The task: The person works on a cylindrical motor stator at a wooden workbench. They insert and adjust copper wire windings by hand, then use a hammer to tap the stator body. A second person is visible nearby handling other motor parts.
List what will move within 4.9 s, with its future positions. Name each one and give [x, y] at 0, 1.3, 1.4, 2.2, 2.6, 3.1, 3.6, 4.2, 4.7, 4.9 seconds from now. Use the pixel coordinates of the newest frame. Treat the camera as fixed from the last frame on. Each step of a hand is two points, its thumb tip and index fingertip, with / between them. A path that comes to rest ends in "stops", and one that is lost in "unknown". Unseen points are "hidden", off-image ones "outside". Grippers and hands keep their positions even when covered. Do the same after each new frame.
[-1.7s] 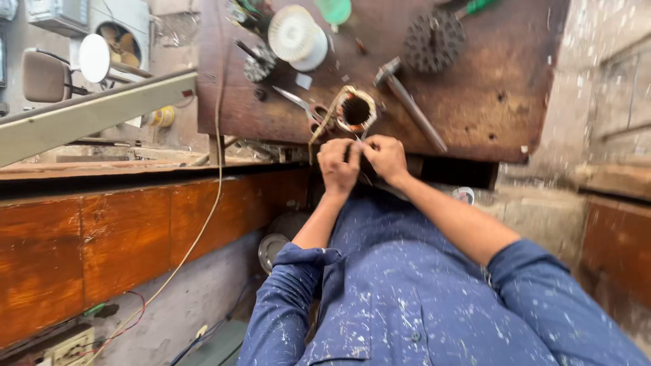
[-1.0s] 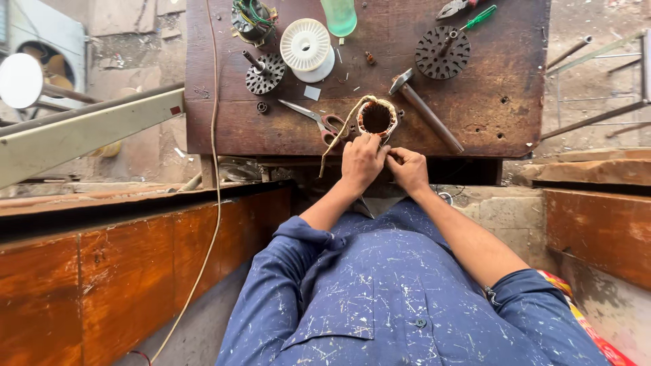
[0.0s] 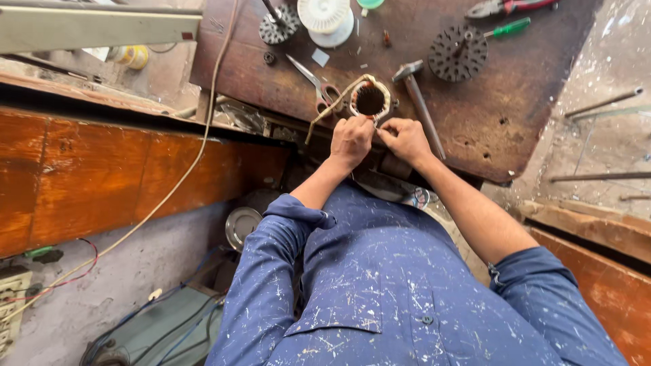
left hand: [370, 128]/[367, 132] [355, 135]/[359, 132] [357, 131]/[355, 126] [369, 132]/[353, 119] [371, 130]/[368, 129] [367, 120]/[364, 123] [369, 127]/[371, 123] [370, 133]/[368, 130] [364, 129]/[357, 124] [370, 134]/[364, 126]
right hand: [380, 132]/[382, 129] [404, 122]/[405, 125] [405, 113]/[407, 116] [386, 127]/[391, 131] [385, 127]/[390, 131] [385, 128]/[389, 131] [370, 139]/[372, 139] [382, 137]/[386, 140] [371, 148]/[372, 148] [371, 152]/[372, 148]

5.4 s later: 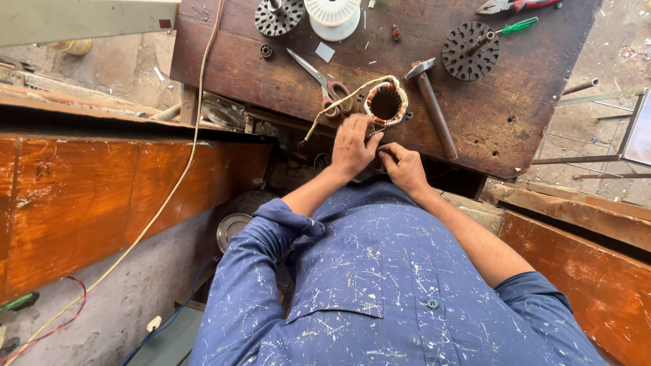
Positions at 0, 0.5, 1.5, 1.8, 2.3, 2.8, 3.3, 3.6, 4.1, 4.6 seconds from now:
hammer with brown handle: [433, 108] [433, 108] [418, 129] [425, 142] [394, 140] [404, 122] [389, 132] [387, 138] [386, 134] [410, 130]
left hand: [381, 134]/[372, 120] [371, 132]/[379, 74] [374, 138]/[397, 81] [373, 139]/[396, 82] [374, 139]/[397, 81] [379, 137]/[389, 78] [376, 137]/[382, 76] [378, 139]/[382, 77] [401, 124]/[368, 83] [388, 135]/[375, 76]
right hand: [381, 154]/[380, 150] [394, 149]/[392, 149] [429, 152]/[429, 133] [435, 175]/[432, 149] [402, 171]/[405, 148] [400, 155]/[414, 135] [381, 157]/[396, 144] [389, 162]/[399, 143] [377, 162]/[397, 149] [402, 161]/[417, 139]

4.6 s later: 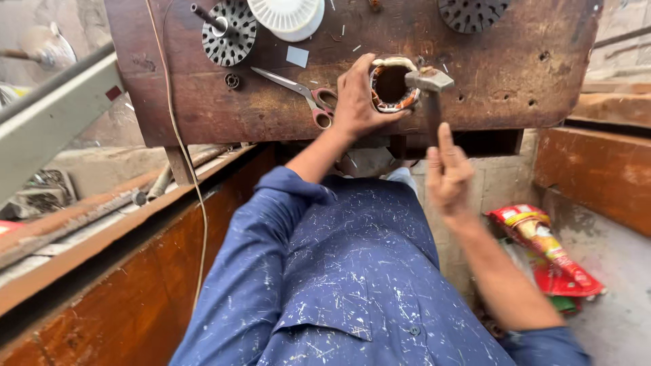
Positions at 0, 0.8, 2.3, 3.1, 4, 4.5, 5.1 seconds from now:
cylindrical motor stator with copper windings: [393, 84] [402, 76] [402, 72] [407, 69] [393, 72] stops
hammer with brown handle: [433, 114] [437, 99] [447, 77] [442, 84] [469, 58] [455, 79] [455, 79]
left hand: [402, 115]/[368, 55] [403, 109]/[381, 44] [411, 106]/[383, 37] [412, 103]/[386, 38] [402, 104]/[370, 38] [404, 101]/[368, 35] [407, 99]/[373, 34]
right hand: [432, 149]/[444, 121] [467, 118]/[445, 105] [483, 88]/[468, 66] [471, 109]/[459, 81] [469, 94]/[482, 69] [418, 113]/[433, 92] [410, 100]/[416, 85]

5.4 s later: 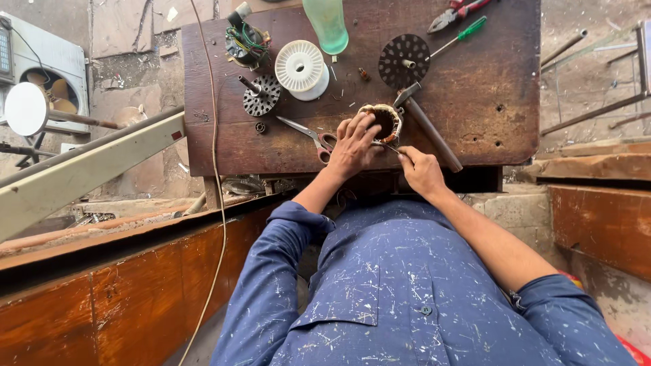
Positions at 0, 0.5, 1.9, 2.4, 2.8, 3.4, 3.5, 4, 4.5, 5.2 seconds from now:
left hand: [380, 149]/[380, 125] [377, 149]/[381, 139] [392, 151]/[384, 148] [377, 155]/[380, 143] [386, 160]/[384, 145] [385, 153]/[380, 154] [384, 151]/[379, 153] [376, 152]/[378, 148] [378, 152]/[375, 152] [378, 151]/[373, 154]
right hand: [401, 154]/[400, 148] [398, 161]/[389, 148] [396, 167]/[390, 153] [401, 169]/[390, 155] [399, 167]/[394, 159] [378, 166]/[372, 166] [380, 161]/[375, 156] [378, 159]/[376, 154] [383, 155]/[383, 151] [385, 156]/[387, 155]

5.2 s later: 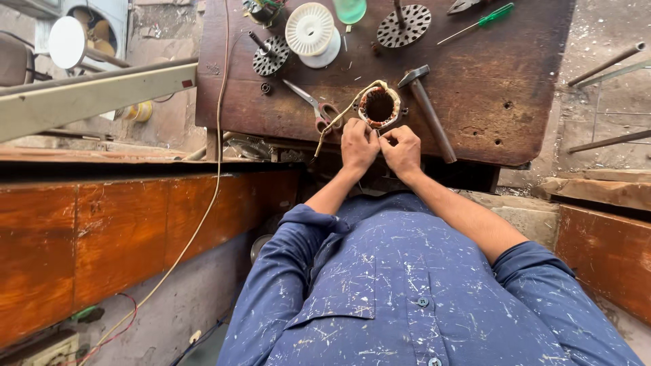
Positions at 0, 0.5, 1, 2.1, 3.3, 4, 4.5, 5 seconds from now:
left hand: [375, 130]/[369, 132] [383, 135]/[386, 130] [380, 137]/[391, 129] [375, 130]/[370, 131] [380, 134]/[378, 132] [383, 126]/[384, 121] [377, 129]/[376, 125] [374, 129]/[371, 133]
right hand: [382, 137]/[385, 137] [390, 131]/[389, 129] [391, 125]/[394, 126] [391, 134]/[394, 135] [393, 129]/[397, 130] [389, 134]/[391, 134] stops

